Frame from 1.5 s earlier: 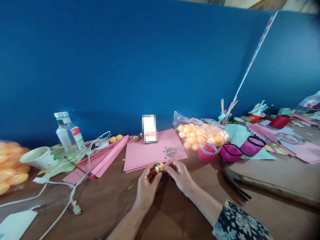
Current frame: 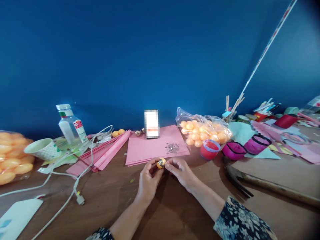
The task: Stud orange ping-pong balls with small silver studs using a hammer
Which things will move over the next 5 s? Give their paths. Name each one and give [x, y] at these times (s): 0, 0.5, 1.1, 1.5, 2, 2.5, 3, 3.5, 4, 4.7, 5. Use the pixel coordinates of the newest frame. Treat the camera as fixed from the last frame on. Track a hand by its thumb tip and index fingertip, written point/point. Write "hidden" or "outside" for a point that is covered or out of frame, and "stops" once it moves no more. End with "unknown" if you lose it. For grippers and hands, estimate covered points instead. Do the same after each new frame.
left hand: [164, 168]/[160, 159] [163, 168]/[160, 159] [163, 168]/[160, 159] [163, 168]/[160, 160] [164, 169]/[161, 159] [163, 169]/[162, 160] [164, 170]/[163, 160] [165, 169]/[163, 159] [159, 165]/[159, 160] stops
right hand: [166, 164]/[166, 168] [166, 165]/[166, 168] [166, 165]/[166, 169] [165, 166]/[166, 170] [165, 166]/[167, 169] [166, 166]/[167, 168] [166, 167]/[167, 168] [167, 164]/[167, 161] [163, 171]/[164, 162] [164, 169]/[163, 161] [164, 168]/[163, 161]

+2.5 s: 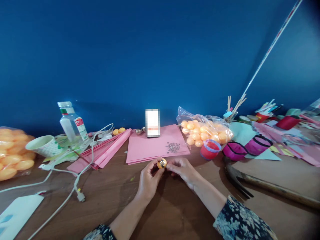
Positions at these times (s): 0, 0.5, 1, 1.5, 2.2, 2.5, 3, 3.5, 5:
left hand: [164, 168]/[162, 159] [164, 169]/[163, 159] [165, 168]/[163, 158] [160, 164]/[160, 159] [159, 163]/[162, 158] [160, 165]/[161, 158] [158, 163]/[158, 156] [165, 168]/[161, 157] [163, 166]/[159, 156]
right hand: [166, 165]/[167, 167] [166, 166]/[167, 167] [168, 163]/[167, 160] [164, 170]/[164, 161] [164, 168]/[164, 160] [164, 167]/[164, 160] [180, 152]/[176, 150] [180, 151]/[178, 152] [170, 160]/[170, 160]

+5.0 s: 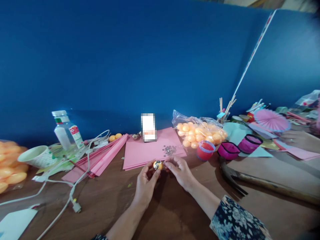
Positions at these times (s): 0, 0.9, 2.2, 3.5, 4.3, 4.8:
right hand: [166, 163]/[166, 164] [163, 167]/[164, 170] stops

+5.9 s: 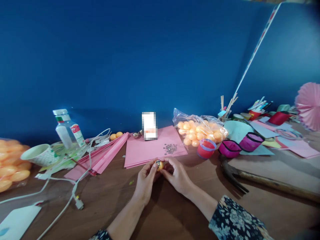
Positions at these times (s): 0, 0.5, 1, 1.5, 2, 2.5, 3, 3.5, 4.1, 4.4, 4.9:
orange ping-pong ball with silver studs: [159, 165] [160, 165] [161, 164] [158, 163] [158, 164] [157, 165] [152, 162] [150, 163] [156, 165] [158, 173] [152, 176]
claw hammer with wooden handle: [254, 177] [254, 177] [254, 177] [254, 177] [254, 177] [254, 177] [254, 177] [254, 177] [254, 177] [249, 179] [241, 182]
left hand: [156, 165]/[157, 158] [153, 164]/[157, 158] [162, 170]/[158, 158] [155, 165]/[156, 157] [155, 166]/[158, 160] [154, 164]/[156, 158] [149, 162]/[151, 157] [147, 162]/[151, 160] [152, 163]/[156, 160] [154, 169]/[157, 169] [150, 172]/[154, 171]
right hand: [162, 170]/[161, 161] [161, 170]/[161, 161] [165, 163]/[162, 164] [163, 167]/[160, 160] [167, 160]/[162, 167] [164, 162]/[163, 169] [179, 149]/[176, 147] [177, 148]/[175, 149] [203, 164]/[202, 166] unknown

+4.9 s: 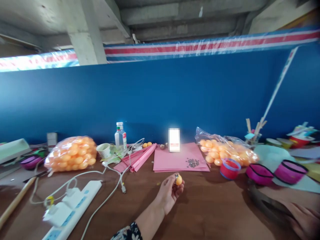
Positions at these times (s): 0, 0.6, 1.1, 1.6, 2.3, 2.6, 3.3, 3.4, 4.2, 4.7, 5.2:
orange ping-pong ball with silver studs: [178, 179] [186, 178] [187, 183] [187, 182] [188, 182] [189, 184] stops
claw hammer with wooden handle: [279, 216] [267, 217] [215, 203] [214, 199] [214, 198] [212, 198] [213, 199] [216, 199] [212, 200] [217, 201] [214, 201]
left hand: [176, 175]/[179, 176] [184, 179]/[183, 171] [187, 186]/[186, 177] [186, 183]/[187, 180] [187, 185]/[185, 174] [189, 187]/[187, 178] [188, 187]/[186, 177] [189, 187]/[186, 176] [191, 189]/[188, 181] [190, 187]/[188, 179] [193, 189]/[189, 177]

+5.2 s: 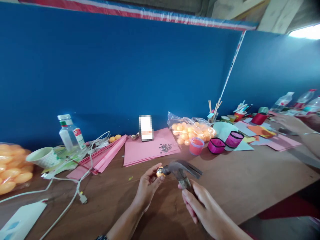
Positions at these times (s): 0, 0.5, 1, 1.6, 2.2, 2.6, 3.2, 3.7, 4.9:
claw hammer with wooden handle: [183, 179] [182, 180] [186, 180] [186, 180] [187, 180] [186, 180] [185, 180] [185, 181] [233, 172]
right hand: [185, 190]/[181, 191] [185, 192]/[182, 193] [186, 191]/[183, 192] [186, 192]/[182, 191] [187, 191]/[184, 191] [186, 190]/[183, 190] [187, 192]/[183, 193] [186, 191]/[184, 195] [224, 171]/[217, 165]

